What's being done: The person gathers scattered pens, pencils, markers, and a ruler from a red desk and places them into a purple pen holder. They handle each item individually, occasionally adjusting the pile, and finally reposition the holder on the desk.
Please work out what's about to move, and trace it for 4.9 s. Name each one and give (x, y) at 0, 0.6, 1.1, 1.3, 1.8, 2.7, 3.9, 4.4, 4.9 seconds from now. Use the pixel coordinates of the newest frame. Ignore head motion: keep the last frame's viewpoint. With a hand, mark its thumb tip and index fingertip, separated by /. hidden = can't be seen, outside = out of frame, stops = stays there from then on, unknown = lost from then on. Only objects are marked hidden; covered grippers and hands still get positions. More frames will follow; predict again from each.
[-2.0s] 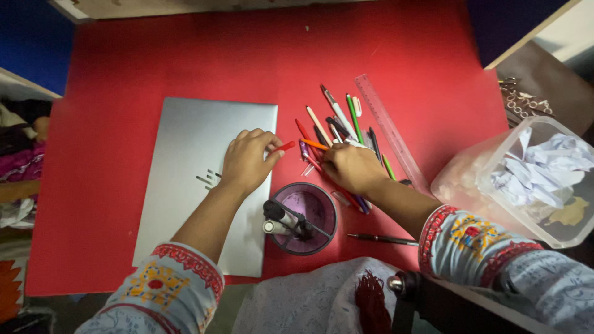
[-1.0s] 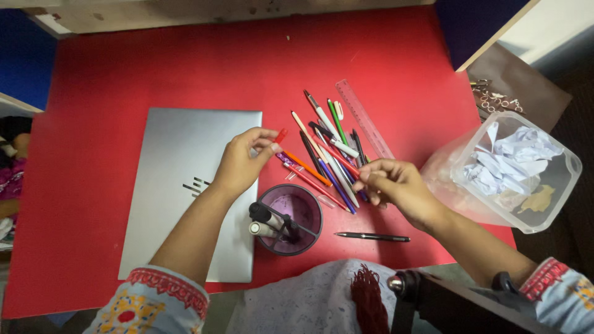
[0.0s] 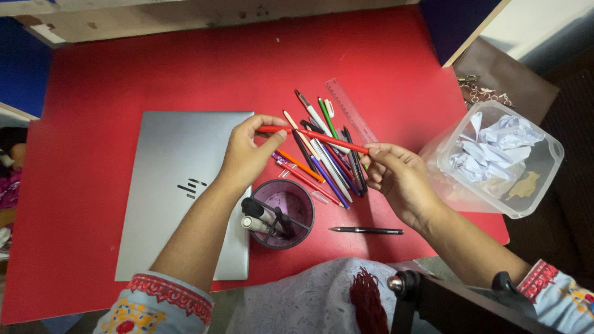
red pen cap: (273, 129) (277, 128) (279, 132) (277, 141) (282, 150) (243, 176) hidden hidden hidden
red pen: (332, 141) (335, 141) (332, 145) (328, 147) (322, 153) (263, 211) (291, 227) stops
orange pen: (300, 165) (300, 165) (300, 165) (300, 165) (300, 165) (300, 165) (300, 165) (285, 164) (290, 157)
left hand: (285, 133)/(286, 126) (284, 132)/(288, 126) (288, 138)/(291, 131) (290, 141)/(291, 140) (298, 146)/(293, 152) (262, 188)/(256, 190) (249, 152)/(243, 160) (243, 146)/(247, 149) (274, 148)/(270, 140)
right hand: (376, 150)/(369, 152) (376, 150)/(370, 152) (374, 153)/(368, 154) (372, 153)/(365, 151) (365, 152)/(357, 160) (383, 143)/(363, 155) (316, 172)/(314, 168) (312, 172)/(311, 169) (313, 171)/(306, 169)

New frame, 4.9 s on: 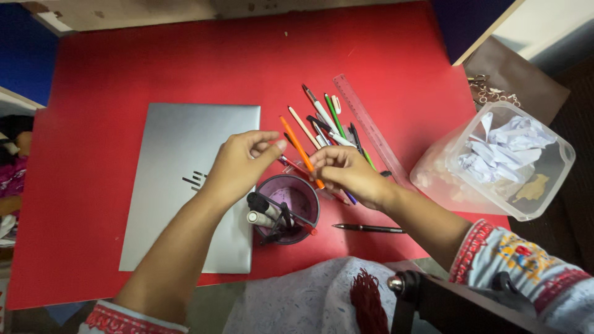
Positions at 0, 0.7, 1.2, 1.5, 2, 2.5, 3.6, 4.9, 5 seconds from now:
orange pen: (303, 153) (286, 186) (305, 209) stops
slim black pen: (293, 143) (293, 143) (293, 143) (293, 143) (315, 154) (318, 150) (362, 138) (344, 142) (345, 142)
black pen cap: (317, 122) (317, 122) (317, 122) (317, 122) (324, 126) hidden (298, 104) (313, 108) (313, 107)
left hand: (282, 145)/(278, 138) (287, 180)/(272, 181) (272, 159)/(273, 162) (286, 141)/(284, 137) (310, 130)/(318, 121) (306, 121)/(314, 117) (297, 105)/(302, 113) (320, 121)/(317, 124) (321, 121)/(318, 125)
right hand: (320, 170)/(313, 168) (349, 163)/(338, 167) (352, 168)/(342, 168) (347, 169)/(342, 172) (321, 191)/(304, 173) (330, 184)/(322, 171) (351, 169)/(351, 166) (340, 169)/(340, 157) (341, 167)/(339, 157)

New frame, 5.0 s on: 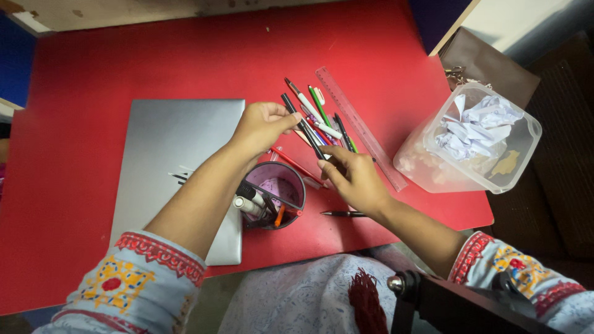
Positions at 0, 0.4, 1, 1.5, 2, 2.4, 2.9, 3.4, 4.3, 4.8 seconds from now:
slim black pen: (311, 141) (310, 142) (263, 144) (266, 194) hidden hidden hidden hidden hidden hidden
black pen cap: (289, 104) (290, 107) (244, 106) hidden hidden hidden hidden hidden hidden hidden
black ballpoint pen with silver tip: (350, 213) (350, 213) (350, 213) (350, 213) (345, 208) (348, 206) (360, 171) (347, 164) (346, 156) (300, 183)
left hand: (298, 117)/(296, 121) (299, 120)/(295, 125) (255, 129)/(249, 124) (275, 200)/(267, 188) (270, 180)/(262, 183) (247, 148)/(248, 149) (234, 145)/(241, 147) (258, 162)/(258, 160) (264, 187)/(254, 181) (287, 164)/(286, 163)
right hand: (321, 163)/(318, 153) (319, 165)/(314, 154) (331, 154)/(327, 174) (325, 161)/(320, 175) (347, 217)/(346, 193) (359, 212)/(349, 197) (365, 181)/(366, 167) (351, 172)/(348, 157) (342, 167)/(355, 171) (289, 184)/(313, 190)

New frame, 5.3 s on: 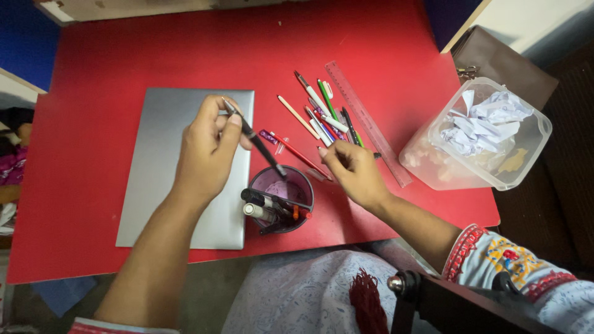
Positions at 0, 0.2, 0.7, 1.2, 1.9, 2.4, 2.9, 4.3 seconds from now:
black ballpoint pen with silver tip: (255, 139) (258, 173) (293, 192) stops
red pencil: (302, 157) (302, 157) (302, 157) (305, 159) (339, 143) (327, 139) (244, 123) (279, 179)
left hand: (236, 120)/(237, 115) (251, 156)/(246, 149) (262, 142)/(259, 156) (275, 155)/(271, 155) (289, 150)/(281, 151) (315, 143)/(315, 133) (258, 129)/(251, 135) (285, 133)/(282, 128)
right hand: (322, 153)/(327, 166) (330, 158)/(337, 169) (332, 174)/(330, 172) (321, 180)/(327, 169) (353, 167)/(353, 148) (347, 139)/(334, 141) (389, 123)/(356, 145) (342, 174)/(347, 169)

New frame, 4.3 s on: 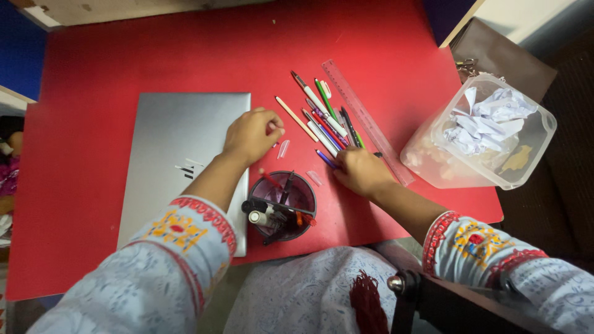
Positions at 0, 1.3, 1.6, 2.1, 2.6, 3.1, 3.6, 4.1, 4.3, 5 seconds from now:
purple-blue pen: (328, 161) (342, 153) (341, 158) (345, 156) (334, 153) (318, 159) (317, 157) (349, 179) (326, 183) (310, 194)
clear pen cap: (283, 148) (283, 148) (290, 147) (291, 143) (293, 139) (295, 134) (304, 142) (332, 136) (352, 140) (330, 176)
left hand: (280, 134)/(277, 129) (286, 159)/(280, 146) (290, 151)/(284, 135) (294, 156)/(291, 140) (296, 132)/(295, 124) (301, 139)/(298, 130) (307, 138)/(307, 132) (319, 109)/(326, 127) (311, 108)/(317, 128) (305, 125)/(308, 132)
right hand: (338, 174)/(343, 168) (352, 169)/(355, 162) (349, 172)/(349, 164) (351, 168)/(351, 159) (342, 160)/(338, 156) (328, 166)/(322, 161) (321, 166)/(320, 158) (331, 141)/(328, 133) (340, 140)/(337, 136) (312, 178)/(315, 166)

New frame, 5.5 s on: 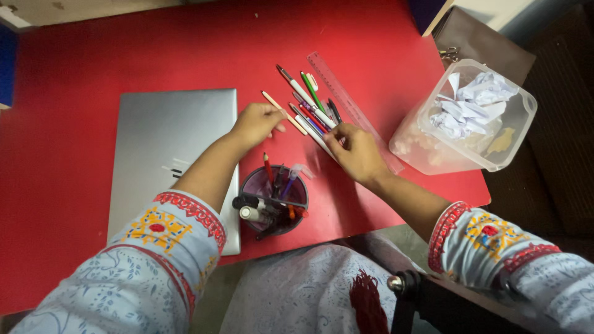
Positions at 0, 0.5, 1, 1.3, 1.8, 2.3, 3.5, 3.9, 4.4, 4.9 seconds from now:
clear pen cap: (307, 172) (307, 172) (307, 172) (308, 166) (310, 157) (303, 140) (284, 109) (285, 114) (286, 121) hidden
purple-blue pen: (316, 126) (316, 126) (316, 126) (316, 126) (316, 126) (319, 121) (328, 125) (316, 128) (314, 139) (310, 139)
left hand: (283, 114)/(284, 120) (297, 159)/(291, 162) (296, 166)/(294, 167) (286, 124)/(282, 128) (300, 138)/(299, 138) (301, 135)/(300, 139) (279, 106)/(286, 108) (278, 100)/(288, 112) (285, 115)/(286, 125) (302, 122)/(303, 129)
right hand: (328, 139)/(333, 142) (333, 156)/(337, 145) (319, 163)/(323, 151) (309, 181)/(301, 171) (312, 163)/(320, 158) (325, 149)/(329, 145) (338, 154)/(340, 144) (333, 157)/(332, 147) (332, 159)/(331, 151) (314, 153)/(315, 146)

